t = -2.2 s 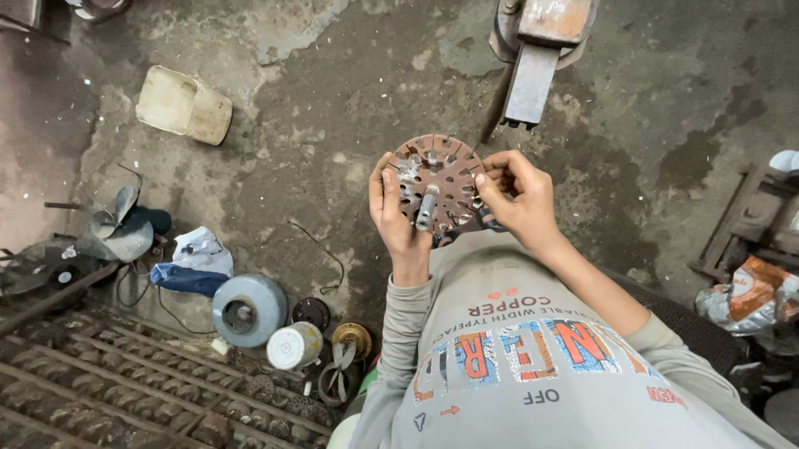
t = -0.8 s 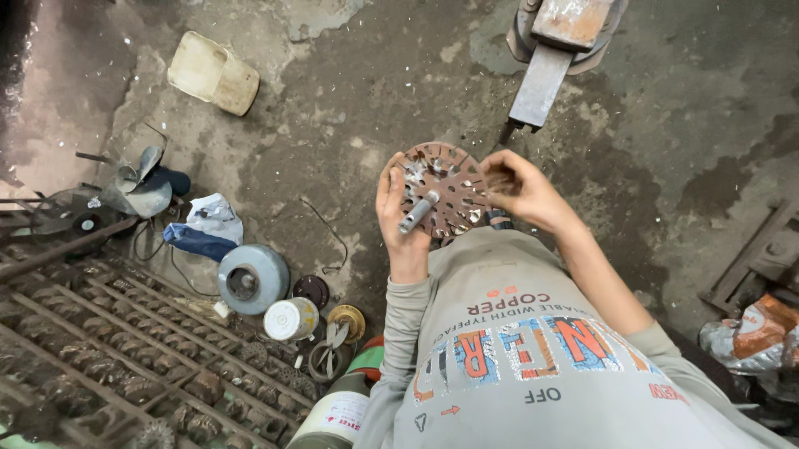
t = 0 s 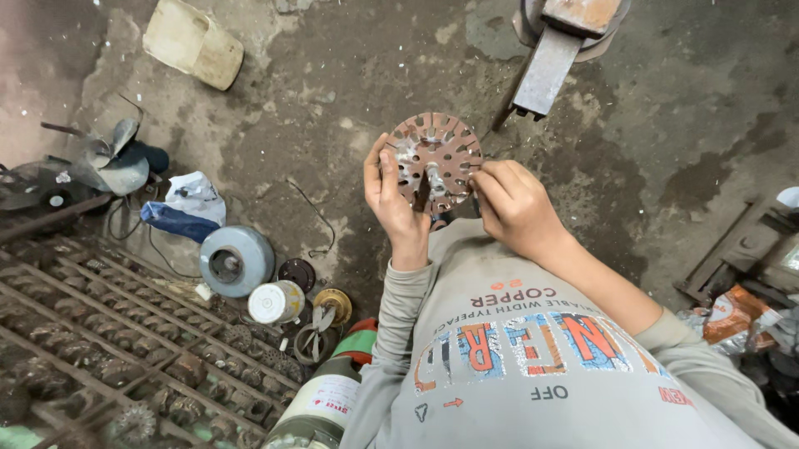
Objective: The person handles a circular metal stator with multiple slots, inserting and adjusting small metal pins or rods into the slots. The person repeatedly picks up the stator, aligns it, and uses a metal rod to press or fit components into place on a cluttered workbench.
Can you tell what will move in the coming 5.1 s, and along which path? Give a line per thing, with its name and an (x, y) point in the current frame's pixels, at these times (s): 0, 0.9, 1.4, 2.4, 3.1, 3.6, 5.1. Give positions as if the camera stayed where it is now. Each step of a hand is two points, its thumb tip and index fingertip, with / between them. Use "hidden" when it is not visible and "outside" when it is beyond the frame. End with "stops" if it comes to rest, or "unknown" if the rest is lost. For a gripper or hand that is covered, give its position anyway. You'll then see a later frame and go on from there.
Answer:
rusty slotted stator with silver patches: (432, 162) (433, 159) (441, 169) (445, 177) (456, 159) (504, 101) (555, 110)
left hand: (381, 152)/(385, 134) (381, 148)/(389, 130) (395, 151)/(405, 135) (401, 158)/(409, 142) (414, 135)/(414, 121) (449, 159)/(444, 146) (506, 159)/(499, 149)
right hand: (481, 188)/(476, 172) (490, 169)/(480, 160) (491, 182)/(476, 175) (502, 182)/(499, 193) (475, 131)/(454, 127) (547, 94)/(526, 80) (598, 110)/(584, 94)

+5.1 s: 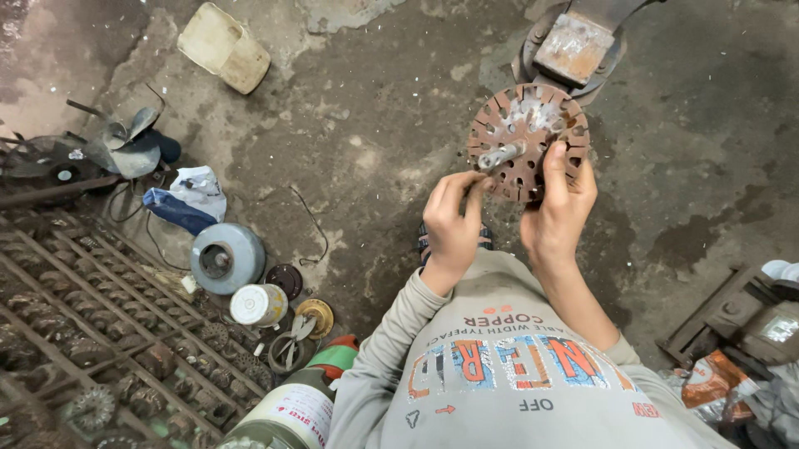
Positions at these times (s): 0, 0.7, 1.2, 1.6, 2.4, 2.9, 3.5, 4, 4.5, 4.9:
rusty slotted stator with silver patches: (527, 143) (521, 142) (496, 131) (440, 136) (581, 55) (492, 246) outside outside outside outside
left hand: (481, 182)/(476, 172) (475, 178)/(468, 158) (431, 182)/(426, 158) (413, 143)/(414, 128) (460, 234)/(441, 217) (506, 360)/(448, 352) outside outside outside outside
right hand: (563, 148)/(553, 133) (570, 137)/(555, 120) (537, 121)/(521, 109) (449, 144)/(486, 96) (585, 24)/(605, 34) (470, 227)/(457, 240) outside outside outside outside

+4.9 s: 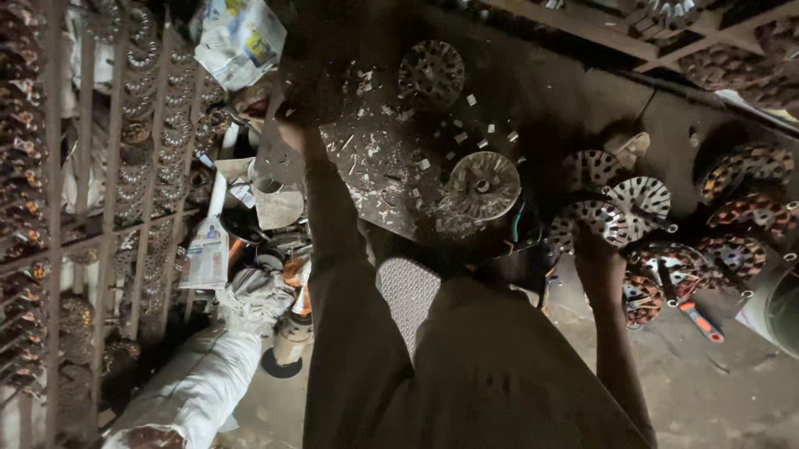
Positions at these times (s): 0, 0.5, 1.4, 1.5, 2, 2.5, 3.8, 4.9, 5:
brown slotted stator with shaft: (310, 92) (431, 216) outside outside outside outside outside outside outside
left hand: (297, 67)/(276, 61) (378, 220)/(374, 201) outside outside outside outside outside outside outside
right hand: (577, 238)/(579, 222) (590, 270)/(569, 268) outside outside outside outside outside outside outside

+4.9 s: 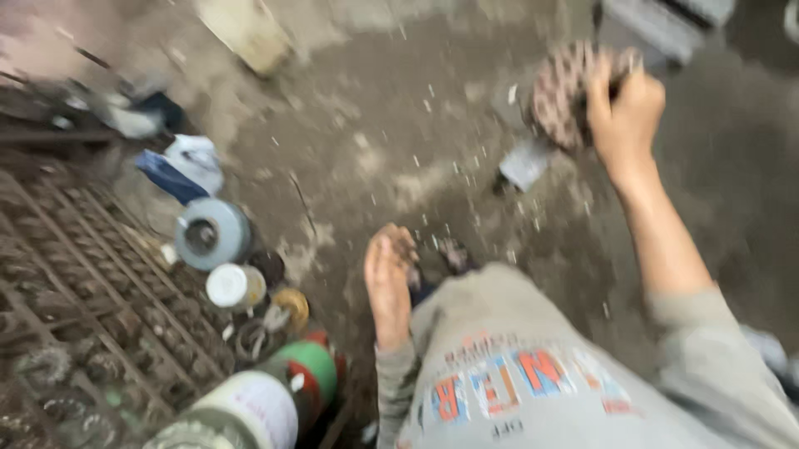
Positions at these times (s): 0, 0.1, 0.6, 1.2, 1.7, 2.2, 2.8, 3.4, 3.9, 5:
brown slotted stator with shaft: (577, 95) (572, 99) (597, 101) (587, 132) (560, 157) (534, 178) (491, 214) (438, 237) (423, 214) outside
left hand: (385, 244)/(394, 230) (387, 238)/(395, 224) (383, 244)/(390, 228) (468, 247)/(468, 228) (596, 274)/(606, 247) (536, 248)/(523, 228) (424, 238)/(403, 204) (346, 266)/(330, 249) (408, 280)/(398, 276) outside
right hand: (604, 74)/(612, 93) (588, 72)/(601, 92) (611, 69)/(624, 94) (598, 105)/(584, 119) (595, 144)/(578, 145) (580, 149)/(564, 151) (509, 187)/(486, 172) (458, 212)/(434, 201) (439, 180)/(412, 186) outside

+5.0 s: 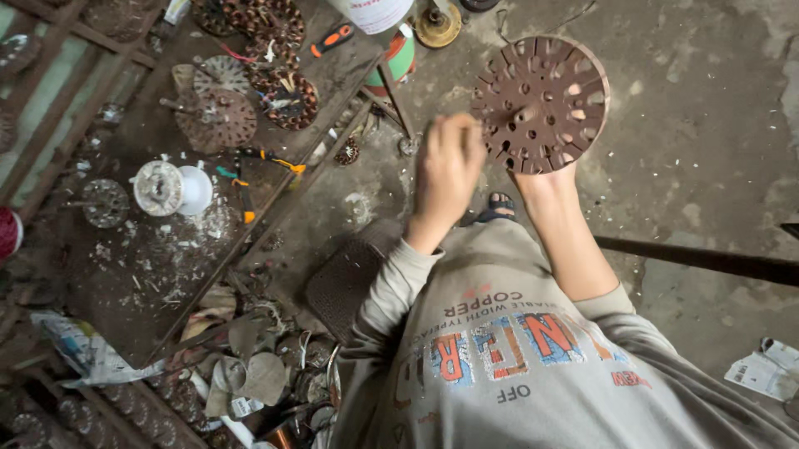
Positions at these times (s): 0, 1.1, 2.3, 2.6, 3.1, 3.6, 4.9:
brown slotted stator with shaft: (541, 106) (392, 96) (403, 73) (400, 68) (399, 41) (406, 47) (398, 37)
left hand: (461, 140)/(456, 131) (366, 150)/(367, 140) (378, 122)/(384, 114) (351, 124)/(361, 120) (376, 87)/(365, 81) (376, 92)/(359, 88) (295, 145)/(294, 139)
right hand: (568, 88)/(542, 69) (394, 47)/(391, 20) (401, 13)/(384, 22) (404, 12)/(397, 23) (411, 9)/(419, 9) (421, 10)/(430, 11) outside

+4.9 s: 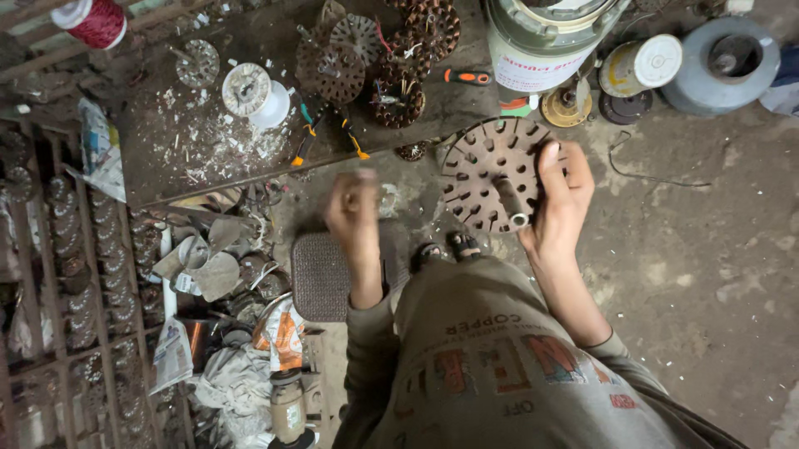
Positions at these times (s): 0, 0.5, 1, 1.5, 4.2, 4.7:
brown slotted stator with shaft: (502, 175) (495, 182) (504, 209) (501, 272) outside (656, 390)
left hand: (364, 182)/(368, 172) (472, 177)/(463, 157) (499, 199)/(513, 181) (491, 180)/(492, 174) (636, 365)/(642, 356) (575, 361)/(597, 341)
right hand: (553, 146)/(538, 151) (566, 145)/(537, 144) (550, 184)/(537, 202) (557, 274)/(536, 285) outside (621, 427)/(723, 398)

